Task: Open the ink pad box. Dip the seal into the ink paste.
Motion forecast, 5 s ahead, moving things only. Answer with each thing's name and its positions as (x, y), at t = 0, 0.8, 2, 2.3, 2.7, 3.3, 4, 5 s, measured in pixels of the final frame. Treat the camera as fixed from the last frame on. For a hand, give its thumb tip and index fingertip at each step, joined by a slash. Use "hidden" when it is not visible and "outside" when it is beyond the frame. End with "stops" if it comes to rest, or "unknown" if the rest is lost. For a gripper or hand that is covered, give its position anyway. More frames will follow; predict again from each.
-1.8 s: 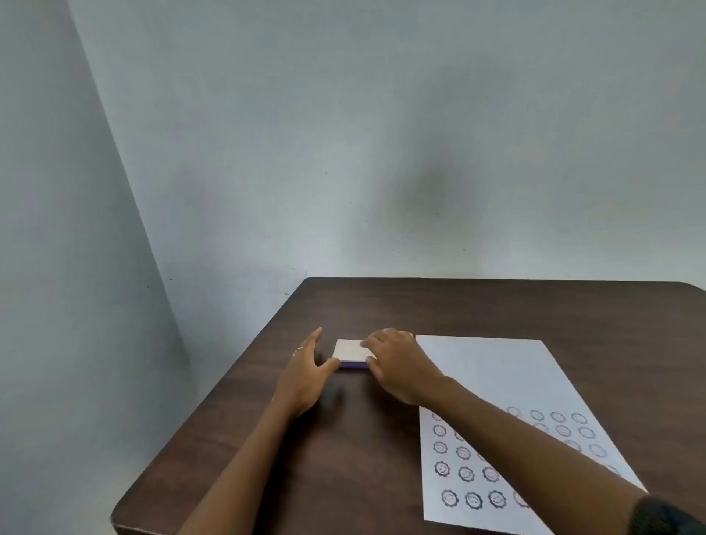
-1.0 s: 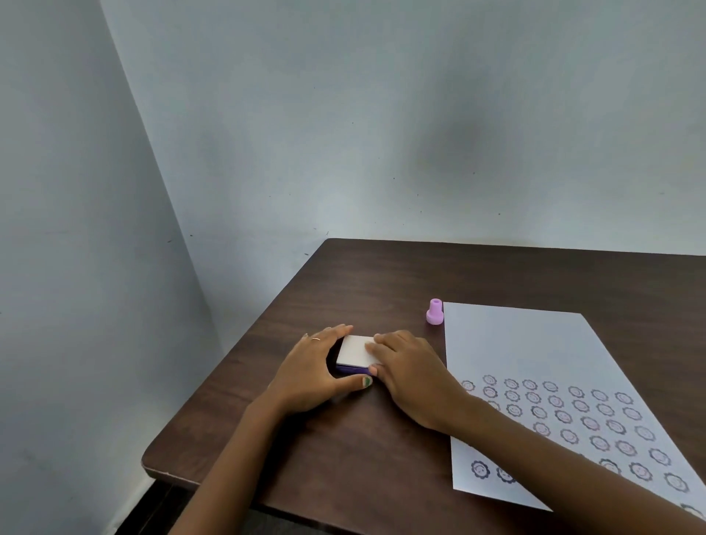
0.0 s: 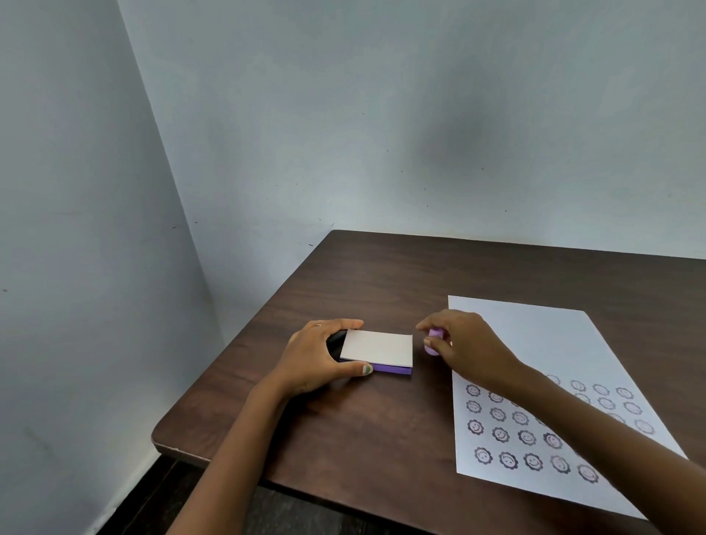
small pink seal stamp: (435, 340) (434, 346) (434, 346) (440, 330) (467, 287) (463, 293) (489, 297) (383, 332)
pink seal cap with yellow smiley: (432, 351) (434, 354) (434, 354) (437, 343) (457, 288) (453, 293) (444, 338) hidden
left hand: (371, 365)/(364, 319) (374, 367)/(355, 302) (375, 365)/(361, 308) (374, 356)/(362, 310) (462, 300)/(455, 272) (454, 304)/(448, 281) (449, 336)/(448, 323) (332, 329)/(341, 326)
right hand: (425, 336)/(419, 326) (395, 312)/(395, 323) (409, 333)/(412, 320) (424, 332)/(426, 320) (471, 273)/(455, 281) (465, 280)/(455, 280) (488, 282)/(497, 282) (381, 324)/(378, 301)

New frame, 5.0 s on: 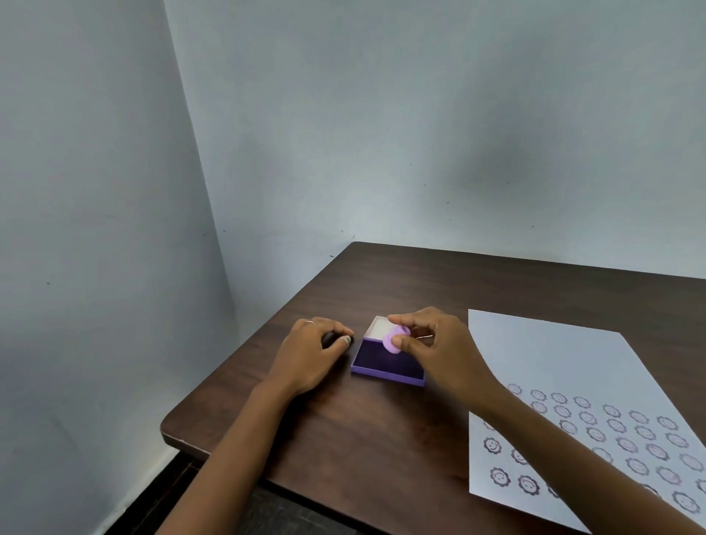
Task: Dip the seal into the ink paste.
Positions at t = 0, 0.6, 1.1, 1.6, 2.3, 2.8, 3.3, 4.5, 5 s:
small pink seal stamp: (396, 339) (369, 348) (368, 337) (364, 346) (364, 352) (365, 354) (366, 354) (365, 355) (376, 332)
right hand: (395, 331)/(392, 307) (367, 340)/(362, 318) (367, 330)/(364, 317) (362, 341)/(358, 327) (361, 347)/(361, 330) (360, 349)/(357, 337) (362, 343)/(358, 343) (360, 347)/(358, 339) (381, 326)/(385, 317)

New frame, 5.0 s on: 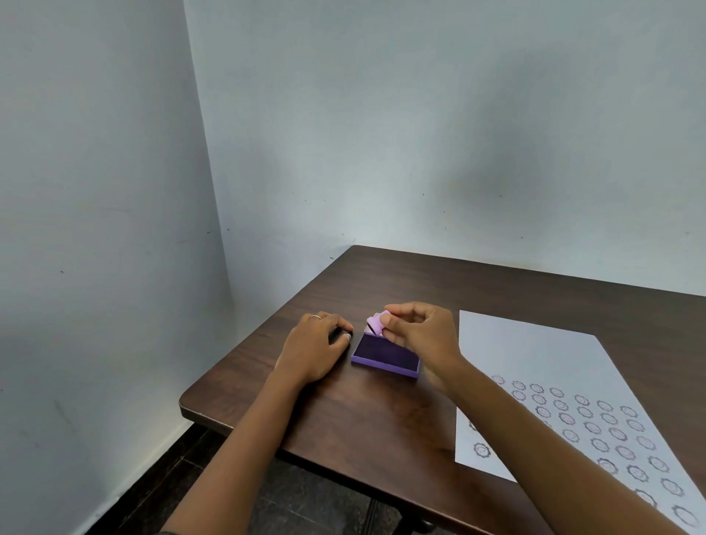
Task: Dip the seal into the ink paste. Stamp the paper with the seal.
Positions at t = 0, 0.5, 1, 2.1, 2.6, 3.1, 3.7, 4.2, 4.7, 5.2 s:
small pink seal stamp: (377, 323) (398, 315) (535, 321) (489, 341) (480, 357) (478, 362) stops
left hand: (344, 332)/(351, 328) (345, 331)/(352, 327) (346, 326)/(352, 324) (491, 397)/(488, 334) (490, 402)/(485, 342) (487, 401)/(485, 345) (486, 400)/(485, 344) (485, 401)/(482, 346) (485, 399)/(481, 339) (484, 399)/(479, 339)
right hand: (382, 318)/(385, 311) (411, 316)/(397, 303) (551, 320)/(539, 306) (483, 335)/(486, 327) (470, 348)/(475, 343) (464, 352)/(478, 350) (463, 353)/(477, 348) (461, 356)/(476, 354) (468, 362)/(473, 352) (469, 360)/(475, 352)

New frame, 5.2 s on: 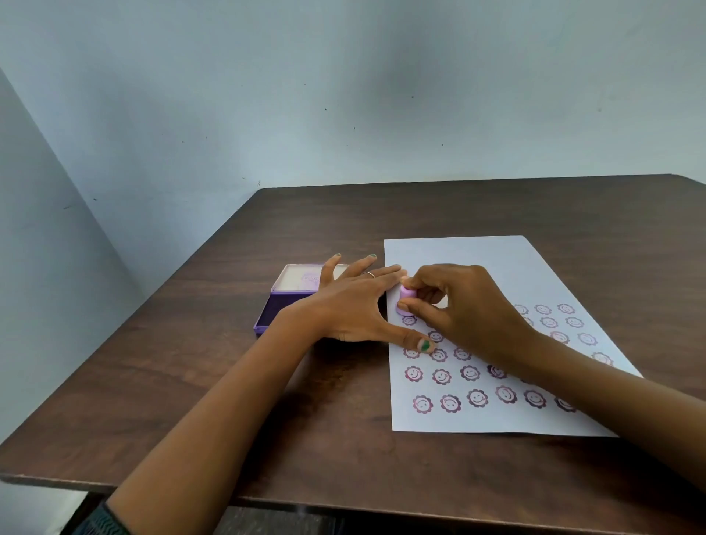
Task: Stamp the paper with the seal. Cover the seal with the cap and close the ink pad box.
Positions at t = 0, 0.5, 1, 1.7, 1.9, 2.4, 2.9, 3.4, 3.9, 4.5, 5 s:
small pink seal stamp: (407, 300) (408, 300) (407, 299) (409, 299) (450, 240) (455, 241) (453, 245) (451, 244) (444, 235) (436, 245) (436, 255)
pink seal cap with yellow smiley: hidden hidden hidden hidden hidden (379, 289) (375, 287) (400, 248) (411, 237) (419, 245) (420, 255)
left hand: (421, 338)/(409, 268) (421, 338)/(409, 270) (419, 337)/(408, 271) (422, 339)/(408, 271) (424, 341)/(404, 268) (424, 319)/(407, 260) (389, 281)/(385, 270) (406, 240)/(407, 243) (412, 224)/(413, 230) (416, 235)/(416, 234) (417, 249)/(415, 245)
right hand: (397, 298)/(403, 287) (396, 296)/(403, 285) (397, 297)/(403, 286) (399, 292)/(402, 280) (444, 234)/(450, 223) (465, 228)/(460, 227) (461, 230)/(457, 230) (459, 232)/(457, 230) (459, 238)/(448, 225) (444, 250)/(439, 235) (438, 259)/(439, 242)

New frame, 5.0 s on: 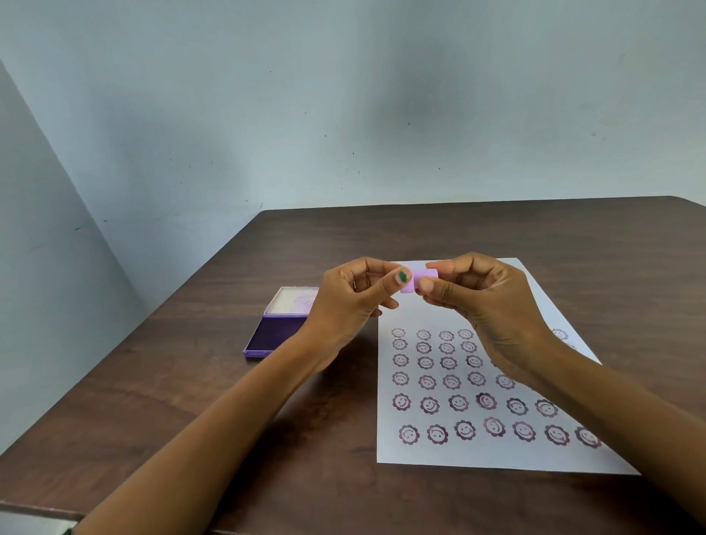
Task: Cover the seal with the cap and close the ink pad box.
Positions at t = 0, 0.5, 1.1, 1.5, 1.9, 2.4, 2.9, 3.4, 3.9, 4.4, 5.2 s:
purple ink pad box with white lid: (288, 332) (288, 332) (288, 332) (288, 332) (288, 332) (289, 337) (289, 333) (285, 334) (276, 339) stops
small pink seal stamp: (422, 280) (402, 283) (362, 299) (367, 300) stops
pink seal cap with yellow smiley: (406, 280) (389, 289) (365, 312) stops
white paper sheet with stamp marks: (470, 339) (470, 339) (482, 338) (533, 358) stops
left hand: (404, 273)/(402, 270) (409, 293)/(403, 277) (370, 301)/(361, 285) (376, 304)/(366, 292) (381, 302)/(372, 290) (291, 363)/(279, 290) (293, 353)/(278, 286) (294, 352)/(280, 280) (294, 353)/(288, 301) (292, 357)/(290, 308) (292, 354)/(296, 308)
right hand: (424, 285)/(426, 267) (418, 280)/(418, 254) (409, 311)/(424, 275) (460, 327)/(466, 282) (458, 325)/(465, 281) (344, 280)/(344, 270) (324, 279)/(313, 284) (319, 268)/(306, 272) (303, 285)/(284, 287) (312, 342)/(288, 337) (304, 345)/(294, 323)

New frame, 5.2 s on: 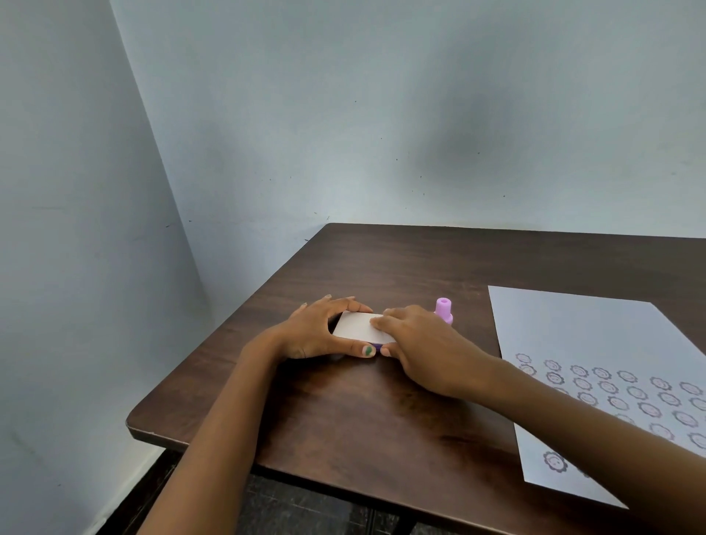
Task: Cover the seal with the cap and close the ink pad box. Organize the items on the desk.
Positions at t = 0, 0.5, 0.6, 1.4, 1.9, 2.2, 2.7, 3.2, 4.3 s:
purple ink pad box with white lid: (368, 332) (373, 330) (371, 330) (381, 328) (383, 328) (387, 326) (416, 297) (415, 298) (413, 292)
small pink seal stamp: (443, 311) (443, 311) (443, 311) (443, 311) (443, 311) (443, 311) (459, 291) stops
pink seal cap with yellow smiley: (442, 325) (442, 325) (442, 325) (442, 325) (442, 325) (442, 325) (457, 302) stops
white paper sheet with stamp marks: (610, 379) (610, 379) (610, 379) (604, 377) (593, 376) (585, 379) stops
left hand: (374, 349)/(375, 311) (374, 346)/(374, 301) (374, 343)/(375, 300) (408, 333)/(406, 300) (409, 333)/(408, 300) (407, 333)/(416, 299) (433, 304)/(441, 273) (430, 308)/(434, 278) (433, 321)/(421, 292)
right hand: (385, 343)/(375, 323) (399, 343)/(377, 327) (400, 342)/(381, 338) (494, 332)/(505, 308) (482, 337)/(490, 305) (441, 318)/(438, 288) (454, 296)/(455, 282) (457, 295)/(452, 259) (524, 343)/(541, 318)

